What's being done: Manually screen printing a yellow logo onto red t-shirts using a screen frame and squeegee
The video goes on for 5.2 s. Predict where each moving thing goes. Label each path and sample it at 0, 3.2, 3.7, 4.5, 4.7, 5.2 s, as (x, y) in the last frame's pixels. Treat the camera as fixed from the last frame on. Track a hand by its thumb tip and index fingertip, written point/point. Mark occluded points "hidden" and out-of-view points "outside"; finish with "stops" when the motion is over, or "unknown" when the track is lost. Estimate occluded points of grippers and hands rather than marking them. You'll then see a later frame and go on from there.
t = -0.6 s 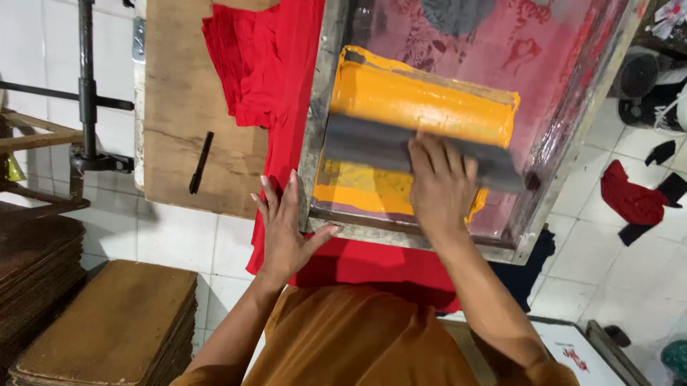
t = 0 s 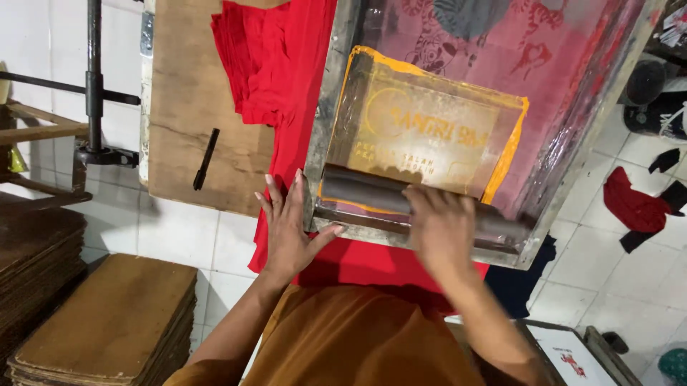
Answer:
screen printing frame: (467, 94) outside (510, 152) (475, 70) (471, 73) (468, 70)
dark gray squeegee: (422, 206) outside (413, 270) (401, 221) (401, 221) (395, 217)
left hand: (342, 231)/(299, 176) (446, 368)/(466, 318) (337, 264)/(315, 207) (331, 224)/(299, 172) stops
right hand: (416, 217)/(405, 196) outside (556, 270)/(551, 270) (536, 200)/(527, 212) (530, 201)/(525, 211) (528, 204)/(524, 210)

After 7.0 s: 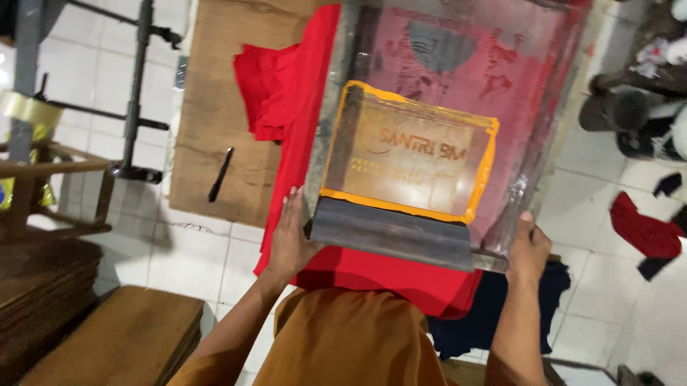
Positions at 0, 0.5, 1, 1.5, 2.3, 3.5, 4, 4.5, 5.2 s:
screen printing frame: (445, 118) (445, 100) (444, 105) (444, 114) (444, 103) (441, 111) (447, 91) (471, 84) (672, 328)
dark gray squeegee: (392, 233) (389, 231) (392, 229) (412, 211) (444, 90) (424, 153) (388, 228) (395, 230) outside
left hand: (326, 241)/(300, 188) (326, 242)/(299, 185) (326, 239)/(299, 182) (347, 249)/(305, 182) (343, 235)/(302, 185) (342, 237)/(303, 183) (338, 246)/(299, 182) (334, 240)/(303, 189) (425, 350)/(433, 293)
right hand: (528, 220)/(515, 226) (525, 216)/(512, 226) (516, 214)/(552, 210) (398, 222)/(393, 196) (425, 100)/(428, 74) (417, 154)/(408, 140) (434, 241)/(460, 217) (529, 212)/(524, 231) unknown

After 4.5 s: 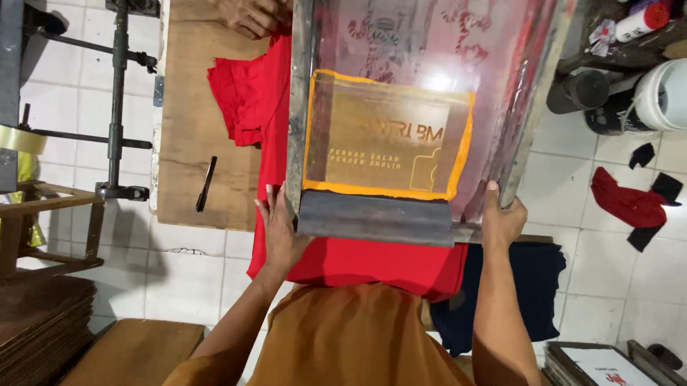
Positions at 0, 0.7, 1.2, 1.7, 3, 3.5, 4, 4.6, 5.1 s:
screen printing frame: (421, 75) (614, 254) outside (631, 252) (398, 85) (393, 85) (396, 86) (399, 93) (399, 99)
dark gray squeegee: (376, 218) (483, 348) outside (478, 334) (365, 215) (362, 214) (365, 214) stops
left hand: (319, 233)/(284, 185) (415, 323)/(411, 263) (486, 368)/(503, 304) (425, 315)/(421, 247) (312, 228)/(276, 184) stops

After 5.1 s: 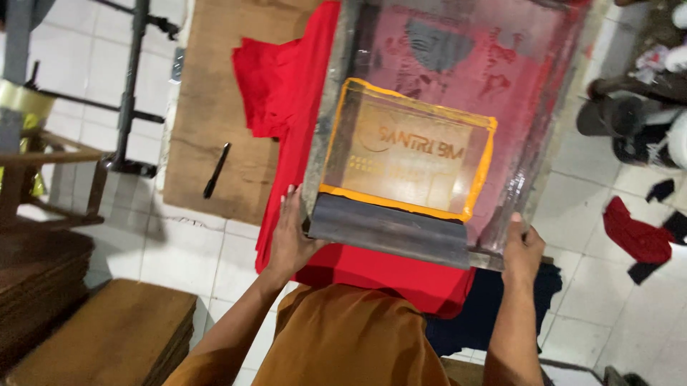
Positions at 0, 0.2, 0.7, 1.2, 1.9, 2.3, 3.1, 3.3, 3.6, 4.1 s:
dark gray squeegee: (390, 229) (387, 230) (390, 225) (389, 227) (414, 213) (443, 93) (409, 215) (440, 117) (415, 182) (389, 232)
right hand: (519, 220)/(514, 222) (517, 217)/(508, 222) (522, 213)/(510, 222) (461, 225)/(504, 212) (402, 222)/(399, 204) (428, 101)/(437, 86) (399, 215)/(387, 196) (427, 132)/(420, 122) (402, 181)/(397, 171) (491, 211)/(545, 208)

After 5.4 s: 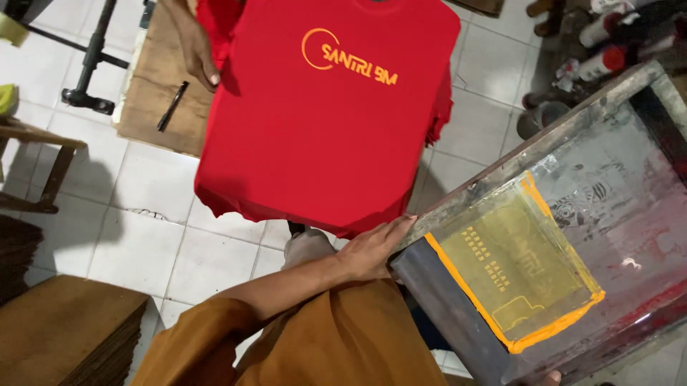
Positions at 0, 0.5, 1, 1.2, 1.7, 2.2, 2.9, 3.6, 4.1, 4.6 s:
screen printing frame: (580, 236) (600, 259) (537, 215) (473, 143) (374, 48) (368, 48) (371, 48) (374, 52) (373, 57) (371, 47)
dark gray squeegee: (451, 314) (438, 323) (396, 288) (364, 228) (327, 162) (323, 158) (323, 156) stops
left hand: (403, 286)/(412, 215) (387, 285)/(418, 211) (338, 231)/(353, 166) (305, 197)/(301, 143) (273, 166)/(249, 112) (265, 163)/(244, 109) (269, 159)/(243, 108) (271, 161)/(245, 108) (271, 155)/(244, 105) (272, 155)/(244, 102)

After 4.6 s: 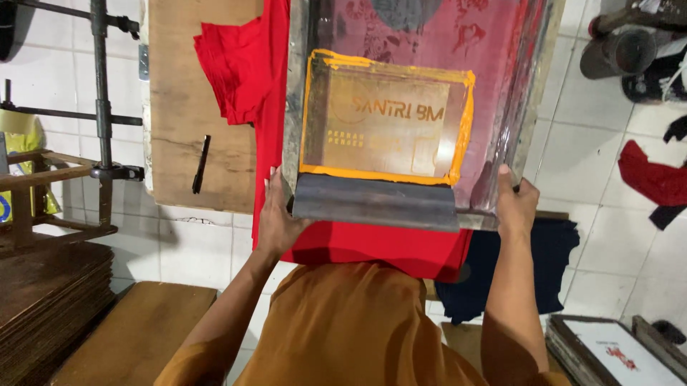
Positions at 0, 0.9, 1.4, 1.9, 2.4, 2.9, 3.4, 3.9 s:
screen printing frame: (419, 62) (413, 65) (414, 70) (409, 70) (411, 65) (413, 75) (413, 63) (412, 58)
dark gray squeegee: (375, 202) (375, 201) (380, 198) (394, 179) (407, 83) (401, 121) (411, 75) (375, 197)
right hand: (508, 168)/(500, 181) (513, 167)/(503, 184) (371, 216)/(364, 190) (383, 185)/(377, 165) (390, 90)/(388, 76) (391, 120)/(384, 105) (400, 91)/(390, 74) (365, 208)/(360, 191)

